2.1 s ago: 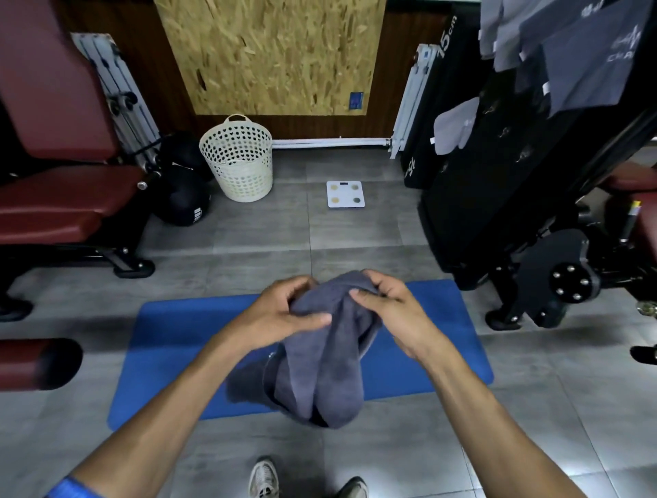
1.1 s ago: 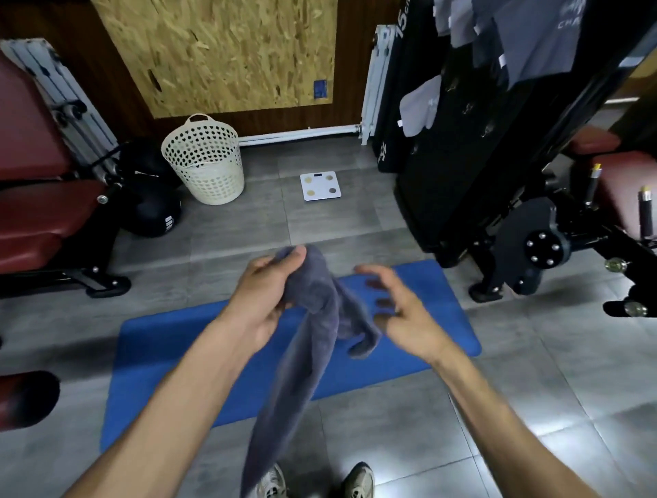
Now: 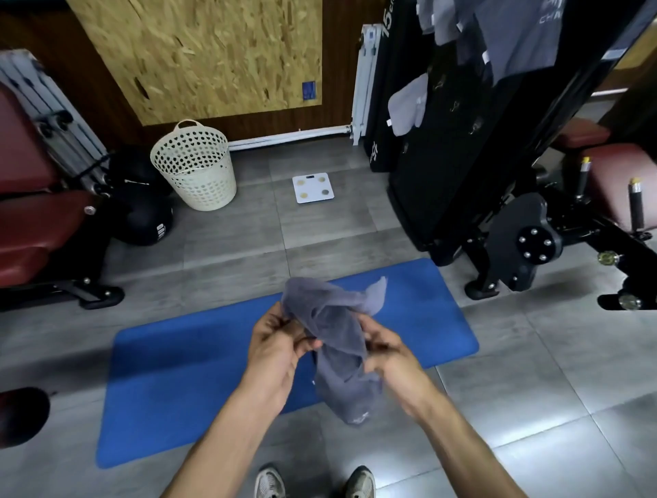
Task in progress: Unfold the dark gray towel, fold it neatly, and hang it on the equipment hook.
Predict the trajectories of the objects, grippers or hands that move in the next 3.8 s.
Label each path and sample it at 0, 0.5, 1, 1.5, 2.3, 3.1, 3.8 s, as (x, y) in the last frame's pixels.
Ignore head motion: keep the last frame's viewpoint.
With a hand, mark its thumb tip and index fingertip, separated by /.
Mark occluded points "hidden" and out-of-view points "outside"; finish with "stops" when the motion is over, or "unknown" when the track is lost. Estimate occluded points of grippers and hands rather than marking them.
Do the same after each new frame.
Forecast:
dark gray towel: (339, 339) (332, 343) (307, 372) (294, 388) (278, 372) (357, 318) (325, 325)
left hand: (307, 321)/(313, 312) (295, 325)/(296, 320) (282, 351)/(261, 343) (243, 329)/(234, 323) (226, 306)/(223, 311) (259, 303)/(255, 311) (241, 308)/(242, 311)
right hand: (359, 370)/(335, 316) (349, 343)/(356, 346) (329, 338)/(322, 345) (333, 396)/(345, 389) (288, 334)/(325, 333) (457, 305)/(450, 306) (404, 264)/(400, 259)

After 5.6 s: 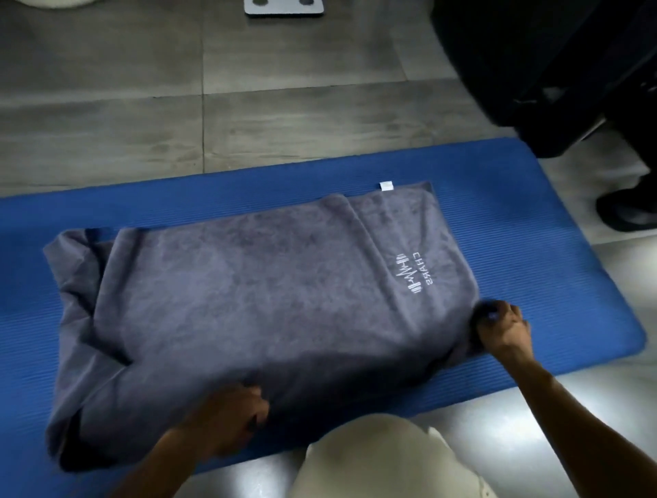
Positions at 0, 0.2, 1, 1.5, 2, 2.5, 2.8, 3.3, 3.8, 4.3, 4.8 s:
dark gray towel: (257, 313) (257, 316) (274, 280) (269, 281) (271, 298) (272, 315) (288, 311) (248, 305) (173, 348) (168, 357) (162, 351)
left hand: (247, 427)/(248, 423) (273, 414)/(275, 409) (299, 365)/(300, 288) (297, 362)/(299, 288) (296, 361)/(295, 291) (332, 452)/(339, 412) (259, 406)/(260, 388) (55, 395)/(51, 388) outside (8, 479)/outside outside
right hand: (480, 317)/(484, 313) (468, 319)/(478, 320) (429, 220)/(422, 210) (434, 212)/(437, 202) (483, 342)/(495, 334) (509, 345)/(509, 343) (423, 336)/(423, 326) (176, 315)/(174, 315) (49, 302)/(36, 293) (57, 255)/(61, 253) (27, 270)/(4, 259)

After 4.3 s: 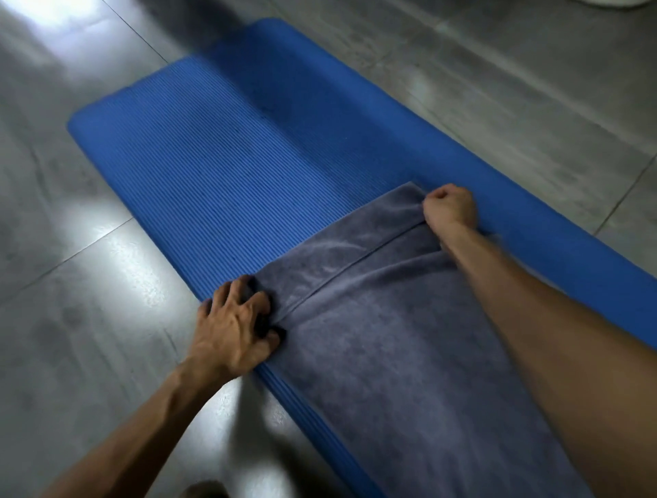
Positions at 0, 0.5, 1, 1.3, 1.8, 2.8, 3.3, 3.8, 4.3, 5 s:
dark gray towel: (441, 385) (438, 370) (462, 381) (472, 406) (606, 469) outside outside outside outside (519, 459)
left hand: (279, 337)/(266, 314) (261, 313)/(248, 294) (279, 327)/(290, 276) (268, 293)/(255, 270) (419, 434)/(425, 418) outside outside outside outside/(424, 470) (320, 393)/(318, 381)
right hand: (434, 199)/(429, 197) (407, 191)/(398, 167) (384, 215)/(380, 197) (387, 247)/(377, 229) (436, 273)/(459, 255) (504, 315)/(498, 310) outside outside (485, 350)/(490, 359) (515, 320)/(507, 338)

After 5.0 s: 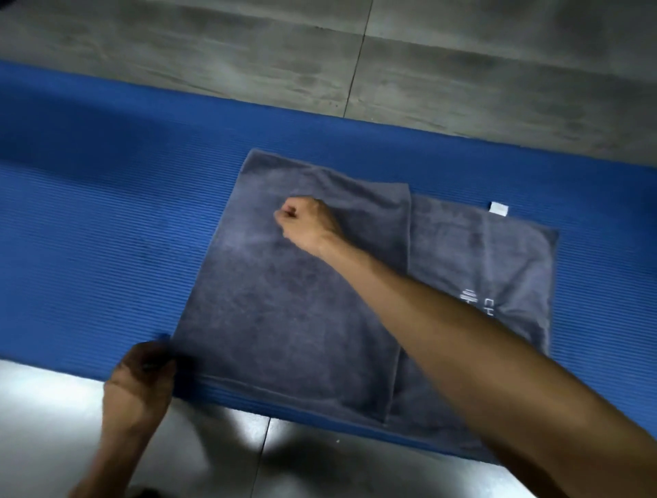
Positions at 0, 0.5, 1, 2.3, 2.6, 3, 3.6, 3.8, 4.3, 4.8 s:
dark gray towel: (354, 303) (357, 300) (409, 320) (417, 315) (419, 315) (419, 321) (443, 312) (429, 300) (424, 341) (408, 384)
left hand: (173, 360)/(168, 353) (383, 430)/(375, 391) (506, 454)/(510, 445) (292, 358)/(261, 329) (285, 372)/(267, 368) (267, 391)/(265, 377) (288, 247)/(300, 254) (323, 328)/(333, 304) (311, 382)/(305, 378) (279, 347)/(293, 310)
right hand: (281, 211)/(286, 228) (400, 205)/(396, 199) (519, 226)/(516, 211) (529, 454)/(543, 444) (531, 450)/(554, 446) (537, 460)/(534, 459) (632, 320)/(579, 318) (512, 371)/(522, 349) (534, 441)/(524, 417) (537, 392)/(532, 348)

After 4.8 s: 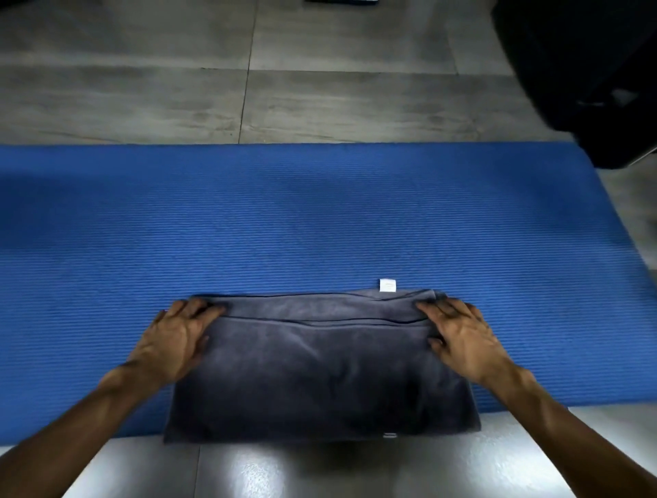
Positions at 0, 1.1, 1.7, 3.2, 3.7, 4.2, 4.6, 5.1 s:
dark gray towel: (323, 367) (320, 355) (377, 328) (412, 244) hidden hidden hidden hidden
left hand: (197, 363)/(209, 326) (203, 360)/(178, 352) (355, 393)/(350, 365) (266, 282)/(275, 273) unknown
right hand: (434, 345)/(425, 308) (380, 341)/(381, 312) (331, 337)/(335, 321) (461, 198)/(461, 175) unknown

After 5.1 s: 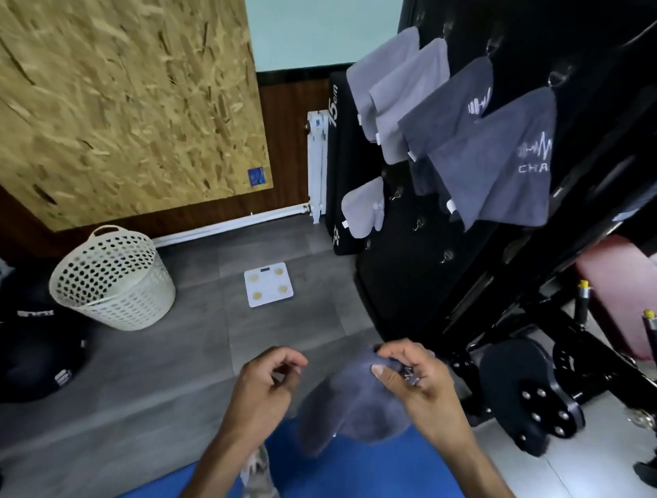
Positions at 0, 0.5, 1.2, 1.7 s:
dark gray towel: (354, 404) (327, 228) (374, 207) (377, 217)
left hand: (295, 372)/(308, 367) (319, 228)/(333, 210) (380, 195)/(381, 196) (385, 204)/(388, 203)
right hand: (377, 369)/(374, 358) (337, 225)/(337, 217) (386, 200)/(388, 197) (394, 204)/(391, 206)

